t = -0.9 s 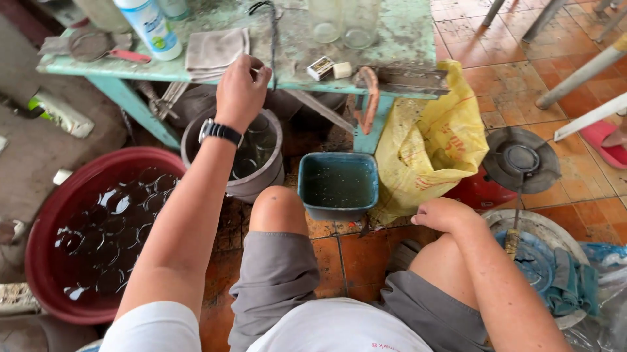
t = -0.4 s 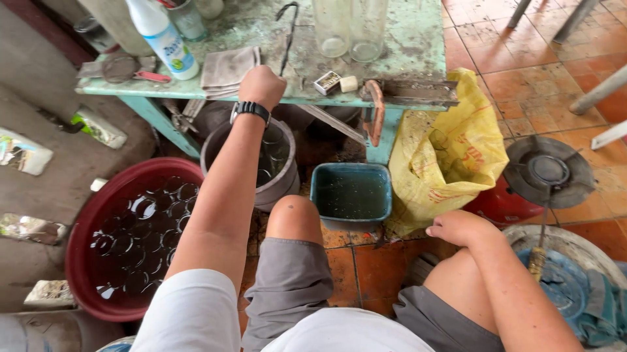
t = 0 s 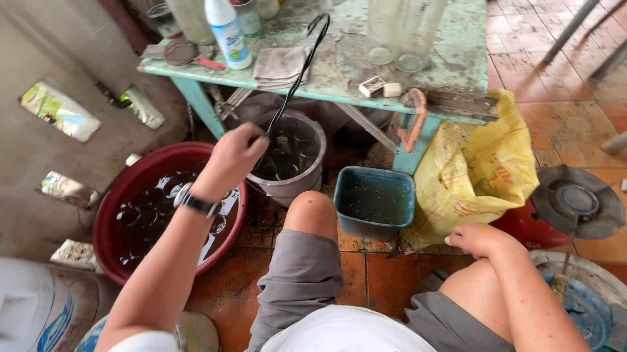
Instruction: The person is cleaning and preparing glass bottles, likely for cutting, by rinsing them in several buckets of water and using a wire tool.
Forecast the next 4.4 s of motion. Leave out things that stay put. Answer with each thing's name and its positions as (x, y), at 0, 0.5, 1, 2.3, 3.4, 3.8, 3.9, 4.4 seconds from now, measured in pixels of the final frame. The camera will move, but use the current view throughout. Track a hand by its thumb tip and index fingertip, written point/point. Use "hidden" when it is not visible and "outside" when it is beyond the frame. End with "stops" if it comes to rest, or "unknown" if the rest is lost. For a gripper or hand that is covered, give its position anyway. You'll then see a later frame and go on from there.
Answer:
black twisted wire hook tool: (295, 85) (105, 273) outside hidden outside outside outside outside
left hand: (263, 140)/(257, 149) (75, 327)/(81, 331) outside outside outside outside outside outside
right hand: (451, 242)/(457, 249) (450, 237)/(458, 244) (461, 237)/(469, 243) (464, 236)/(475, 242) stops

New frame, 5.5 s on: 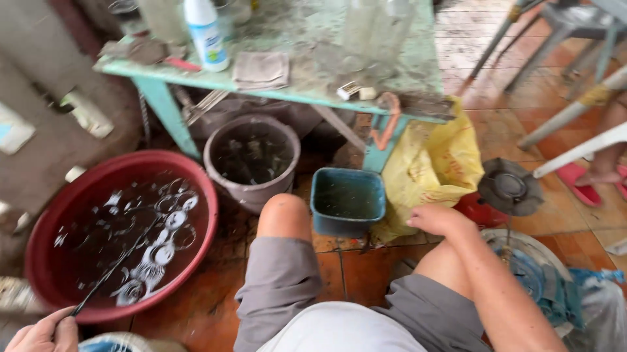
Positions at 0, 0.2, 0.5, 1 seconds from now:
black twisted wire hook tool: (116, 266) (185, 191) (274, 102) (309, 56)
left hand: (65, 322)/(72, 306) (143, 232)/(148, 219) (244, 131)/(243, 121) (294, 73)/(295, 66)
right hand: (407, 222)/(415, 229) (387, 225)/(389, 228) (383, 239)/(385, 239) (385, 234)/(392, 233)

